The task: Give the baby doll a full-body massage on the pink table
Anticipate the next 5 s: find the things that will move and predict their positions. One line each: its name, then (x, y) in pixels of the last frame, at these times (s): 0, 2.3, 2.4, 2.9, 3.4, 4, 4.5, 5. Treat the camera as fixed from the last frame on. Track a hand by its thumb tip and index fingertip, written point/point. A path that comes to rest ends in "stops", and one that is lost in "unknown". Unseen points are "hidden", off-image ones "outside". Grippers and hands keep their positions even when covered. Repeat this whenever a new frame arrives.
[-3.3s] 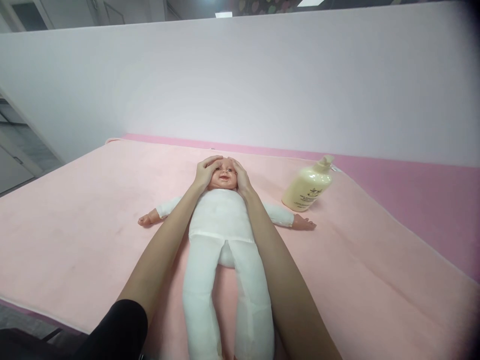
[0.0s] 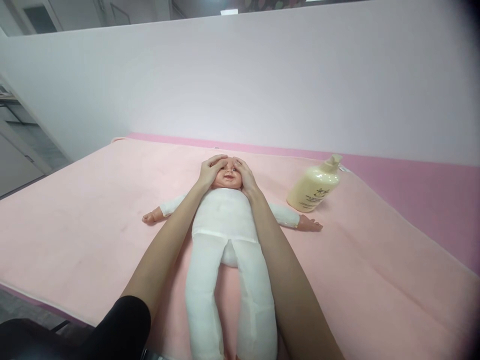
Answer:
left hand: (224, 161)/(227, 158) (282, 154)/(318, 53) (249, 164)/(240, 130) (231, 181)/(220, 157) (231, 181)/(219, 157) (222, 170)/(221, 158) (227, 176)/(221, 158) (227, 176)/(221, 158)

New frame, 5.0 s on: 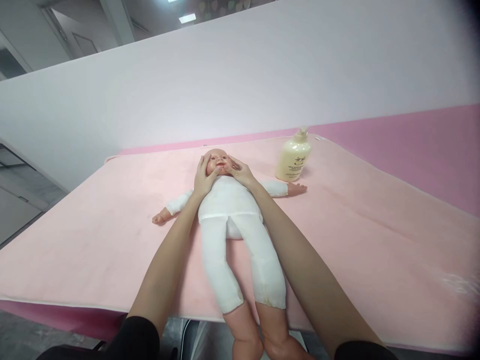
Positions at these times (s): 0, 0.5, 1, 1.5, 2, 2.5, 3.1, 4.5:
left hand: (219, 168)/(210, 154) (219, 168)/(210, 154) (222, 170)/(206, 155) (212, 164)/(208, 155) (217, 168)/(207, 155) (216, 167)/(208, 156) (210, 164)/(208, 156) (208, 164)/(208, 155)

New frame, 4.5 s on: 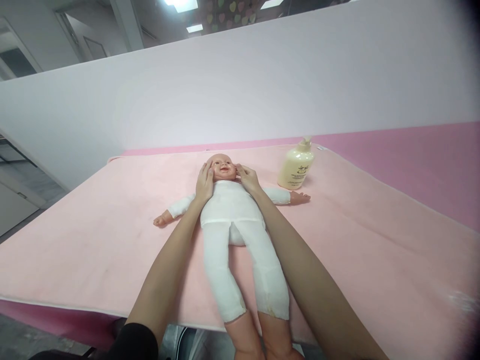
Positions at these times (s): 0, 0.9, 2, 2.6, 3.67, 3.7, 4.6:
left hand: (212, 169)/(212, 160) (217, 171)/(211, 160) (214, 159)/(213, 153) (292, 139)/(311, 148) (232, 202)/(229, 188) (229, 202)/(226, 188) (212, 202)/(222, 194)

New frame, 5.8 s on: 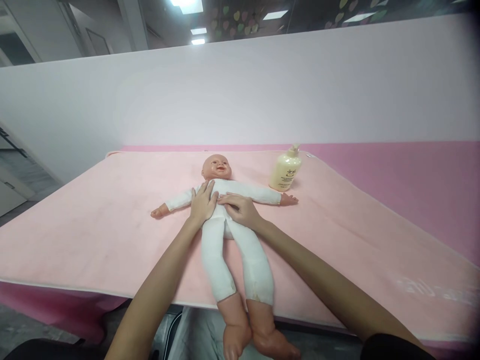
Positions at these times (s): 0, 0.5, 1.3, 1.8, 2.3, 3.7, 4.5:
left hand: (217, 193)/(215, 181) (211, 196)/(216, 189) (231, 198)/(238, 202) (215, 193)/(215, 184) (205, 195)/(210, 190) (189, 191)/(177, 184) (155, 189)/(150, 190)
right hand: (228, 206)/(217, 205) (224, 193)/(226, 183) (236, 188)/(234, 183) (227, 201)/(222, 196) (216, 203)/(212, 194) (256, 198)/(259, 189) (275, 191)/(277, 191)

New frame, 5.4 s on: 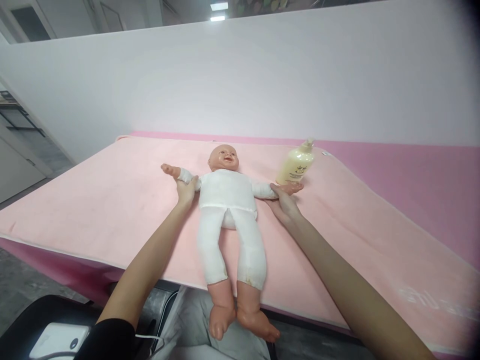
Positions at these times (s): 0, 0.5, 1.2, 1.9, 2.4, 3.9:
right hand: (271, 184)/(276, 181) (272, 185)/(289, 176) (252, 193)/(243, 178) (264, 186)/(271, 179) (264, 186)/(270, 175) (251, 190)/(250, 178)

